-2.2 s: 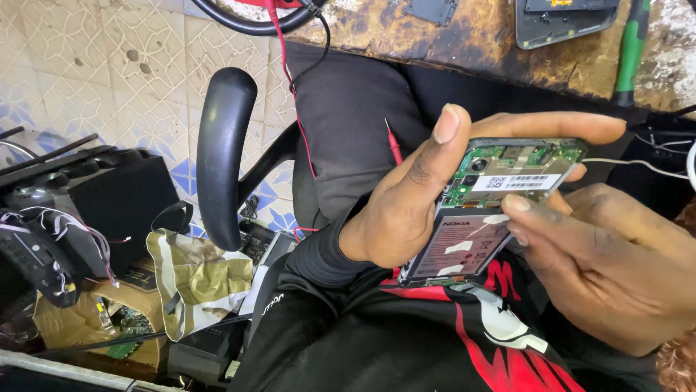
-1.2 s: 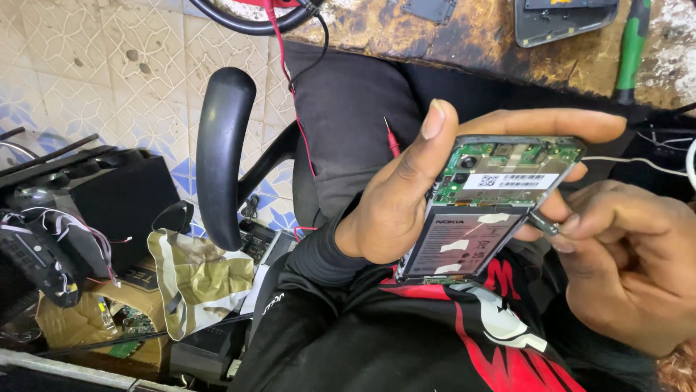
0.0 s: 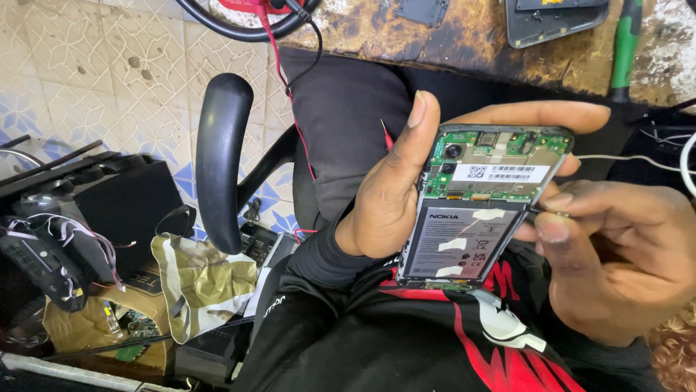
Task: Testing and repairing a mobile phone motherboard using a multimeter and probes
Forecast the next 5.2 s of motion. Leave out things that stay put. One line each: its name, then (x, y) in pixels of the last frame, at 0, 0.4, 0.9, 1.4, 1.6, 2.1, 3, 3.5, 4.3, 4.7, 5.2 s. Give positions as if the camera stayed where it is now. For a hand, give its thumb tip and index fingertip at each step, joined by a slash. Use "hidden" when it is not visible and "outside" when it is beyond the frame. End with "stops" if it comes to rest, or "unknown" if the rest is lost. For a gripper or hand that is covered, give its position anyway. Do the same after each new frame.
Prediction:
opened Nokia phone: (478, 205) (395, 101) (479, 135) (471, 71) (484, 42) (481, 34) (481, 34) (479, 22) (478, 22) (480, 23) (471, 21)
white USB charging cable: (625, 157) (625, 157) (625, 157) (625, 157) (625, 157) (625, 157) (623, 145) (645, 136) (640, 138) (632, 136) (632, 136)
red multimeter probe: (387, 138) (387, 138) (387, 138) (387, 138) (387, 138) (383, 165) (428, 154) (454, 121) (456, 112) (432, 117) (335, 91)
left hand: (440, 168)/(424, 111) (313, 27)/outside (372, 22)/(450, 20) outside (388, 3)/outside (377, 178)/(389, 167) (471, 134)/(485, 118) (513, 103)/(468, 134) (515, 94)/(490, 123) (494, 100)/(455, 129) (265, 57)/(380, 66)
right hand: (551, 206)/(562, 208) (471, 179)/(450, 157) (532, 185)/(504, 162) (534, 118)/(504, 109) (571, 108)/(548, 107) (440, 182)/(440, 160) (513, 143)/(520, 134) (521, 131)/(528, 129) (521, 125)/(529, 123) (532, 163)/(530, 151) (398, 196)/(405, 191)

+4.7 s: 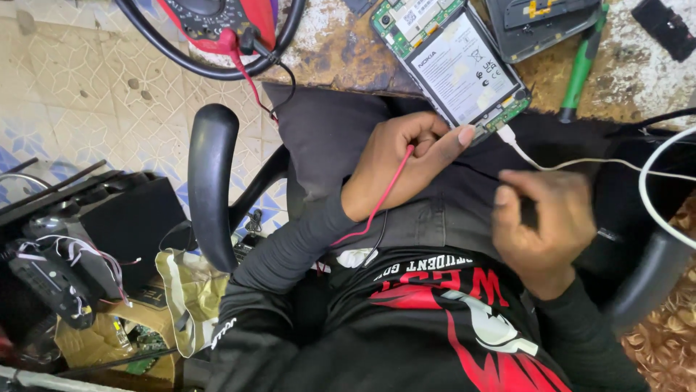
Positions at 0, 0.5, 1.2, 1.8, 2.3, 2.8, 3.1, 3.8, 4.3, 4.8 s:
red multimeter probe: (409, 151) (302, 148) (322, 222) (294, 129) (348, 53) (346, 57) (347, 60) stops
black multimeter probe: hidden (387, 214) (386, 218) (535, 175) (497, 97) (494, 94) (492, 92) (489, 92) stops
left hand: (467, 133)/(434, 159) (242, 124)/(357, 108) (372, 214)/(394, 210) (365, 112)/(364, 92) (398, 48)/(404, 22) stops
right hand: (509, 188)/(509, 175) (389, 216)/(396, 211) (415, 261)/(396, 232) (503, 147)/(513, 104) (448, 57)/(457, 33) (445, 52)/(449, 39) (444, 55)/(448, 40) (439, 60)/(446, 43) stops

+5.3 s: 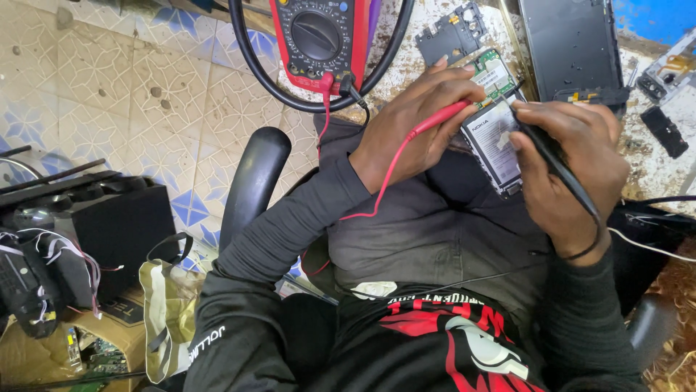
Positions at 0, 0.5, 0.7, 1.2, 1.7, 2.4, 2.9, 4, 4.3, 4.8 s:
opened Nokia phone: (493, 122) (493, 122) (493, 122) (493, 122) (493, 122) (493, 122) (493, 122) (510, 145) (513, 148) (518, 144)
red multimeter probe: (442, 117) (435, 118) (434, 117) (433, 118) (430, 120) (432, 119) (417, 200) (467, 197) (466, 196) (474, 208)
black multimeter probe: (557, 163) (598, 229) (563, 230) (559, 225) (559, 223) (559, 212) (609, 240) (586, 254) (577, 251) (576, 252)
left hand: (472, 111)/(480, 95) (473, 107)/(482, 95) (474, 106)/(481, 96) (472, 106)/(481, 94) (467, 109)/(478, 97) (470, 109)/(480, 95) (470, 185)/(477, 198) (537, 199)/(546, 222) (536, 201)/(541, 222) (532, 191)/(538, 229)
right hand: (513, 130)/(523, 112) (573, 203)/(576, 187) (517, 204)/(552, 174) (507, 203)/(544, 169) (523, 197)/(548, 170) (523, 195)/(543, 171) (589, 236)/(593, 187) (560, 205)/(567, 180) (551, 199)/(554, 184) (558, 211)/(557, 184)

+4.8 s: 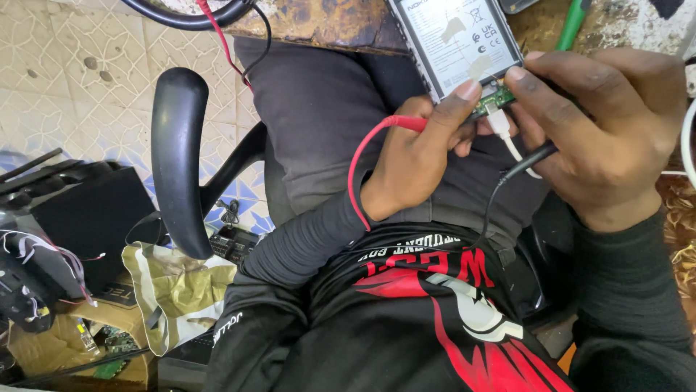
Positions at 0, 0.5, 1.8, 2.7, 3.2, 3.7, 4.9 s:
opened Nokia phone: (457, 27) (461, 31) (470, 32) (450, 24) (447, 26) (447, 23) (443, 16)
white USB charging cable: (522, 162) (522, 162) (522, 162) (522, 162) (614, 124) (606, 132) (627, 146)
red multimeter probe: (409, 123) (407, 111) (422, 108) (428, 115) (427, 108) (424, 107) (426, 98)
black multimeter probe: (535, 157) (555, 150) (563, 156) (564, 173) (518, 163) (510, 152) (518, 142)
left hand: (472, 85)/(490, 137) (482, 87)/(509, 131) (495, 86)/(525, 134) (486, 100)/(505, 112) (486, 94)/(489, 97) (484, 92)/(490, 95) (494, 81)/(502, 70)
right hand: (509, 108)/(509, 73) (521, 100)/(521, 56) (531, 93)/(525, 60) (545, 115)/(541, 108) (496, 121)/(507, 113) (492, 109)/(506, 113) (524, 94)/(499, 69)

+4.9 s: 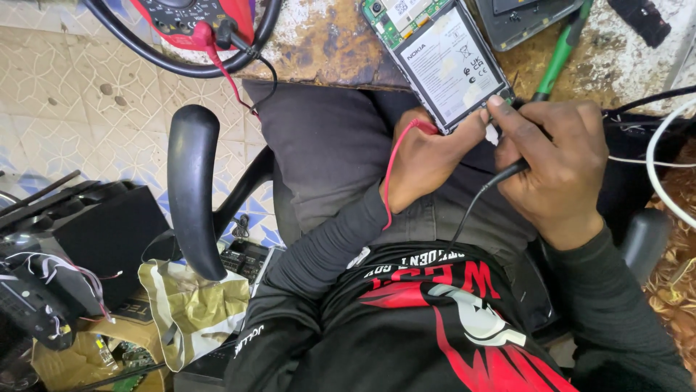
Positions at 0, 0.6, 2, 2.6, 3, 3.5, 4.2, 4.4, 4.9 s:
opened Nokia phone: (438, 49) (441, 50) (423, 41) stops
red multimeter probe: (425, 126) (424, 120) (344, 47) (346, 52) stops
black multimeter probe: (515, 168) (523, 189) (492, 74) (490, 73) (488, 73) (507, 71) (504, 55) stops
left hand: (489, 110)/(497, 98) (490, 116)/(501, 93) (383, 20)/outside (384, 23)/(391, 3) stops
right hand: (519, 121)/(493, 100) (522, 136)/(511, 111) (457, 45)/(463, 26) (456, 41)/(456, 27) (454, 39)/(456, 24) (470, 36)/(482, 18) (466, 13)/(463, 14) stops

